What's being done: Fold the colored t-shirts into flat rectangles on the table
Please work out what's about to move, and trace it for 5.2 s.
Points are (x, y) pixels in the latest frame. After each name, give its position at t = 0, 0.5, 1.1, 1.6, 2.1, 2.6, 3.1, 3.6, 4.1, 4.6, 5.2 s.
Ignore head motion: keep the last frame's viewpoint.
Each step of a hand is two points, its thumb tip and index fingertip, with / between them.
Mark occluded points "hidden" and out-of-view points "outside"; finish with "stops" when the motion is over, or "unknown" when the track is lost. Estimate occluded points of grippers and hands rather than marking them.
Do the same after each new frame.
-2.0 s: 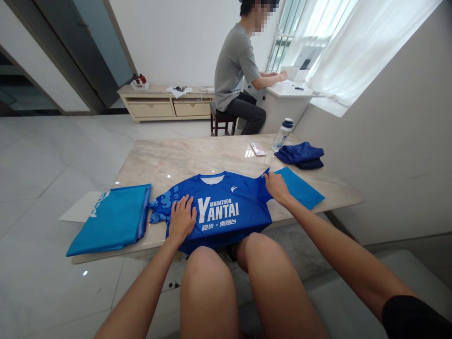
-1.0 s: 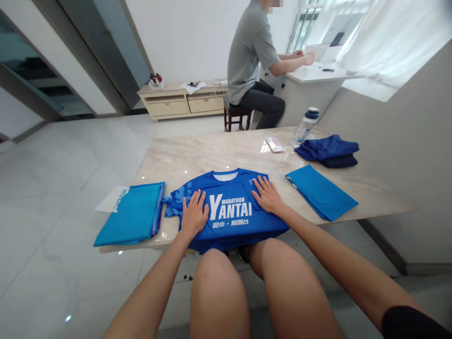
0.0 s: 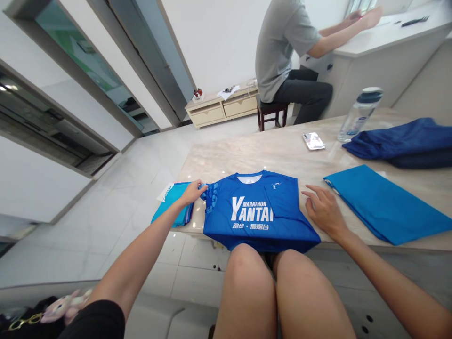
blue Yantai Marathon t-shirt: (253, 209) (253, 210) (253, 209) (250, 207) (254, 210) (254, 210) (256, 202) (256, 174) (258, 189) stops
left hand: (207, 186)/(203, 189) (223, 185)/(221, 185) (233, 201)/(237, 193) (232, 189)/(233, 191) (222, 181)/(219, 178) (223, 186)/(215, 185) (224, 171)/(218, 173) (220, 133)/(216, 137) (219, 199)/(224, 199) (225, 205)/(230, 206) (227, 212)/(229, 208)
right hand: (308, 200)/(300, 194) (309, 200)/(300, 195) (291, 208)/(283, 198) (280, 214)/(272, 206) (288, 177)/(290, 172) (281, 185)/(287, 183) (285, 171)/(293, 168) (280, 120)/(287, 120) (310, 188)/(300, 187) (298, 204)/(293, 197) (313, 208)/(307, 208)

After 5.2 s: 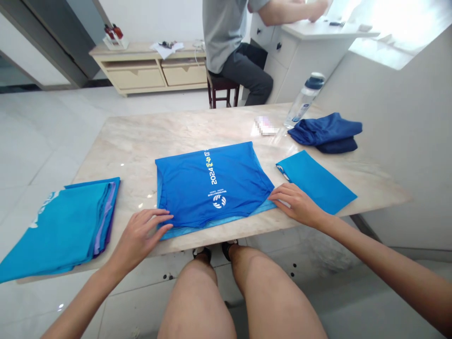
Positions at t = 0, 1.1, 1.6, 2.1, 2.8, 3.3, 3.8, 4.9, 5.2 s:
blue Yantai Marathon t-shirt: (212, 188) (216, 214) (214, 198) (210, 195) (217, 199) (205, 203) stops
left hand: (172, 222)/(175, 215) (171, 239)/(178, 242) (281, 218)/(268, 209) (263, 208)/(261, 200) (274, 210)/(264, 210) (247, 212)/(238, 204) (177, 221)/(182, 210) (176, 221)/(176, 213) (173, 221)/(175, 214)
right hand: (271, 199)/(265, 199) (297, 198)/(290, 201) (301, 195)/(292, 193) (276, 177)/(273, 183) (259, 178)/(266, 181) (238, 163)/(239, 164) (196, 165)/(194, 170) (192, 166)/(189, 159) (185, 164)/(185, 163)

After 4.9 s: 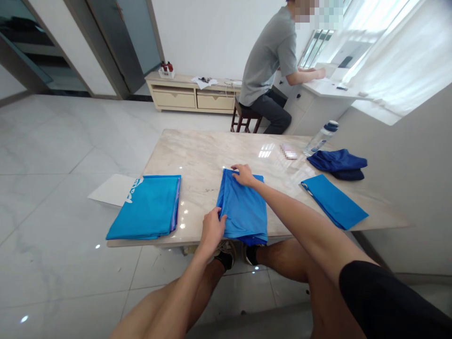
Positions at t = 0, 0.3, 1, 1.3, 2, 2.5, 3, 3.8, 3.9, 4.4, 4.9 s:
blue Yantai Marathon t-shirt: (244, 207) (244, 208) (233, 203) (228, 202) (232, 203) (233, 206) (233, 203) (226, 212) (225, 211) (220, 206) (220, 204)
left hand: (224, 215)/(222, 209) (222, 215)/(222, 210) (210, 211)/(210, 206) (205, 210)/(202, 207) (207, 212)/(203, 210) (205, 212)/(202, 213) (211, 209)/(211, 203) (214, 224)/(211, 208) (214, 223)/(209, 206) (199, 215)/(202, 200) (193, 218)/(192, 209)
right hand: (234, 174)/(231, 168) (228, 172)/(226, 171) (222, 166)/(221, 166) (231, 194)/(229, 196) (250, 240)/(249, 243) (249, 248)/(246, 252) (220, 240)/(217, 222) (207, 192)/(204, 181) (207, 186)/(205, 177) (226, 187)/(225, 176) (246, 199)/(247, 188)

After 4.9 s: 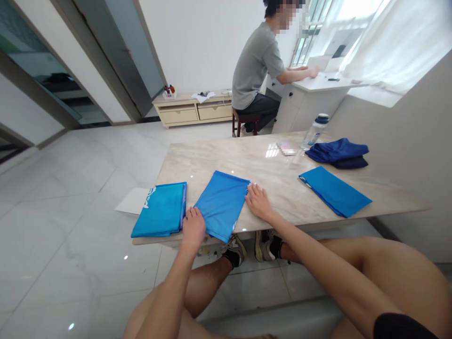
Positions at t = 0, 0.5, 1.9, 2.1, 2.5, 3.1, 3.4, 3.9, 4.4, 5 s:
blue Yantai Marathon t-shirt: (222, 203) (224, 208) (236, 213) (244, 210) (272, 195) (261, 169) (257, 201) (257, 205) (258, 206) (256, 202)
left hand: (199, 217)/(198, 210) (208, 202)/(203, 197) (226, 206)/(222, 207) (229, 201)/(223, 202) (249, 171)/(234, 177) (248, 178)/(238, 177) (243, 213)/(230, 205) (243, 209)/(230, 205) (240, 200)/(238, 200) (239, 191)/(239, 192)
right hand: (246, 197)/(247, 187) (239, 203)/(244, 207) (254, 205)/(255, 208) (269, 196)/(267, 199) (310, 167)/(311, 171) (286, 174)/(283, 176) (281, 205)/(280, 203) (276, 208)/(278, 206) (269, 194)/(268, 195) (272, 192)/(274, 193)

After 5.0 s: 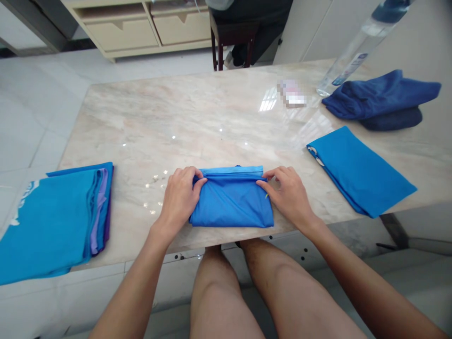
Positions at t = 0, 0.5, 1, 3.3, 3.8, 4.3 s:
blue Yantai Marathon t-shirt: (231, 198) (230, 192) (226, 189) (446, 179) (397, 157) outside
left hand: (204, 179)/(203, 181) (200, 167)/(202, 168) (227, 189)/(229, 172) unknown
right hand: (259, 179)/(262, 180) (256, 163)/(259, 166) (236, 190)/(231, 170) (413, 182)/(394, 164) (332, 168)/(342, 146) (389, 299)/(342, 264)

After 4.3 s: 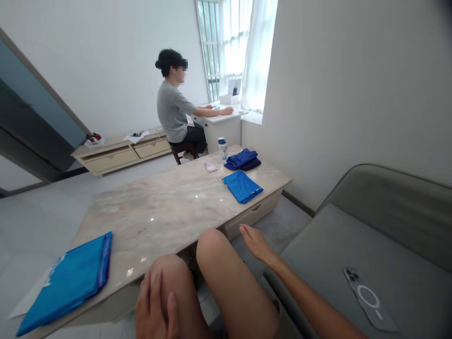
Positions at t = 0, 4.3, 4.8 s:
teal t-shirt with white lettering: (65, 281) (138, 187) (143, 189)
left hand: (169, 297)/(156, 270) outside outside
right hand: (241, 229)/(235, 229) (184, 140)/(190, 134) (194, 108)/(210, 110)

